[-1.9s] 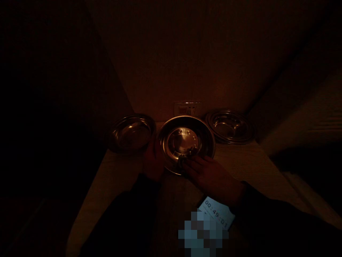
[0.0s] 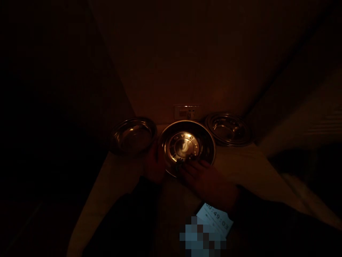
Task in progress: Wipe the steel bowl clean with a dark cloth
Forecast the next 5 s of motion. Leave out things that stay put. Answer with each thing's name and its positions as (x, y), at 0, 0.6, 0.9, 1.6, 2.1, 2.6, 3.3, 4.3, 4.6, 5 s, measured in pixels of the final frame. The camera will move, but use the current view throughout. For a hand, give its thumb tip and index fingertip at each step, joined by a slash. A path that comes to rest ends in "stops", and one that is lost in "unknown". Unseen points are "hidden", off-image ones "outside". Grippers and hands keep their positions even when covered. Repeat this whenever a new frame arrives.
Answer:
round steel bowl: (187, 148) (184, 149) (184, 149) (185, 158) (186, 161) (187, 161) (187, 160) (189, 163) stops
dark cloth: (183, 166) (175, 168) (173, 165) (192, 174) (191, 181) (193, 178) (200, 171) (190, 178) (178, 175) (182, 178)
left hand: (161, 144)/(161, 136) (157, 142)/(160, 138) (159, 146)/(162, 142) (159, 146)/(163, 142) (162, 145)/(165, 143) stops
right hand: (188, 178)/(177, 168) (179, 177)/(171, 168) (176, 173)/(169, 162) (192, 188)/(185, 177) (201, 191)/(187, 178) (197, 191)/(185, 181) (215, 179)/(203, 168) (192, 192)/(185, 186) (173, 187)/(172, 181) (178, 186)/(179, 184)

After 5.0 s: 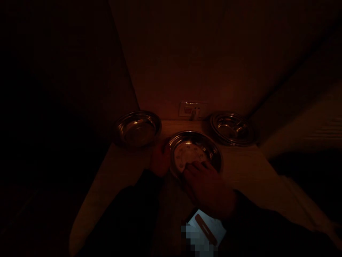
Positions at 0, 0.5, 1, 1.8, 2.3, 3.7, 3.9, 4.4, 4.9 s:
dark cloth: (188, 173) (189, 175) (185, 170) (186, 175) (192, 179) (190, 179) (183, 177) stops
right hand: (184, 180)/(184, 178) (193, 190)/(188, 185) (185, 180)/(179, 169) (193, 189)/(186, 187) (204, 192)/(191, 185) (197, 191)/(190, 191) (184, 187)/(179, 185) (186, 185)/(181, 183) (183, 183)/(179, 181)

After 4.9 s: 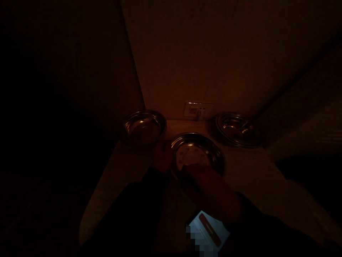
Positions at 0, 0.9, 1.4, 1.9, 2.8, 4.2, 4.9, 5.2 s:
round steel bowl: (196, 160) (197, 160) (197, 159) (197, 161) (200, 152) (200, 159) stops
dark cloth: (186, 175) (184, 175) (188, 176) (192, 177) (188, 166) (183, 160) (184, 158) (192, 132)
right hand: (186, 182)/(183, 180) (184, 181)/(180, 174) (187, 182)/(183, 180) (202, 190)/(196, 189) (191, 177)/(185, 170) (184, 166)/(179, 165) (182, 164)/(177, 164) (191, 140)/(187, 128)

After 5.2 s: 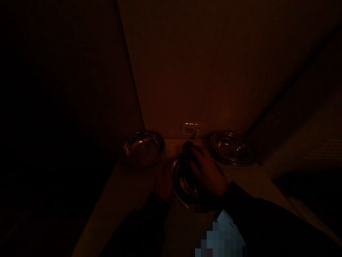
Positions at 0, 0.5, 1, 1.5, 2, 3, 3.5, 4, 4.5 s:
dark cloth: (188, 151) (173, 162) (174, 174) (175, 158) (173, 161) (189, 160) (202, 170) (218, 179) (205, 179)
left hand: (167, 160)/(174, 161) (165, 168)/(165, 159) (165, 166)/(165, 159) (165, 160)/(172, 159) unknown
right hand: (187, 160)/(184, 148) (176, 176)/(165, 168) (177, 184)/(161, 177) (178, 169)/(168, 163) (176, 171)/(167, 165) (187, 158)/(184, 154) (202, 160)/(200, 153) (225, 177)/(212, 168) (220, 190)/(205, 183)

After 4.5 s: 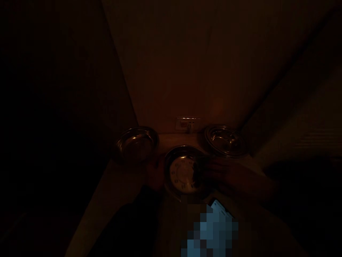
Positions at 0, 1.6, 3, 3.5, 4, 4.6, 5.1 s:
dark cloth: (199, 172) (166, 175) (180, 167) (180, 162) (174, 158) (171, 172) (182, 155)
left hand: (163, 156)/(168, 155) (154, 156)/(164, 157) (162, 151)/(169, 155) (159, 151)/(168, 154) stops
right hand: (214, 183)/(199, 176) (167, 175)/(157, 164) (182, 167)/(176, 168) (185, 167)/(177, 161) (179, 163)/(171, 156) (172, 175)/(164, 169) (188, 159)/(180, 152)

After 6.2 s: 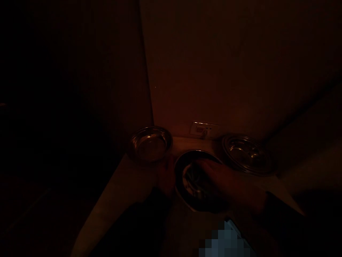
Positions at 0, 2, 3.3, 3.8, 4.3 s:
dark cloth: (198, 173) hidden (191, 205) (192, 201) (194, 197)

